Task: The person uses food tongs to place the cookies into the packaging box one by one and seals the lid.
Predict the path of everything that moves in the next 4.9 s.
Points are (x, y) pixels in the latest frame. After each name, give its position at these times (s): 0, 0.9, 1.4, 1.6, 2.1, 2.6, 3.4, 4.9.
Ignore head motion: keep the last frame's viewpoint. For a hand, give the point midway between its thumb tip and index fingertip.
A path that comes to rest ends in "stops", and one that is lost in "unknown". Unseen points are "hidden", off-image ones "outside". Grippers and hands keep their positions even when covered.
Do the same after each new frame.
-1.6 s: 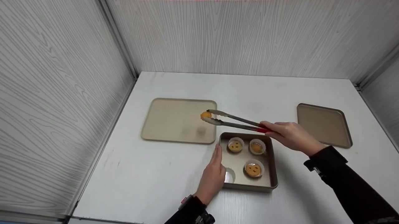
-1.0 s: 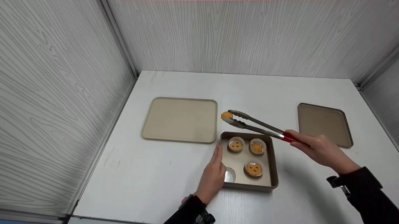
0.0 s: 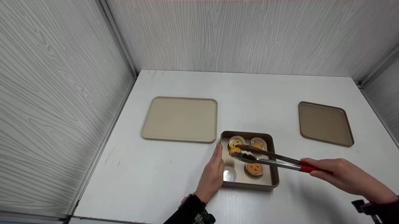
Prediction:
metal food tongs with red handles: (279, 161) (274, 173) (273, 174) (274, 174) (276, 172) (289, 161) (302, 132) (287, 137)
small round orange cookie: (234, 151) (229, 169) (229, 170) (230, 172) (230, 177) stops
right hand: (303, 165) (294, 173) (293, 172) (294, 173) (297, 171) (313, 164) (324, 147) (291, 155)

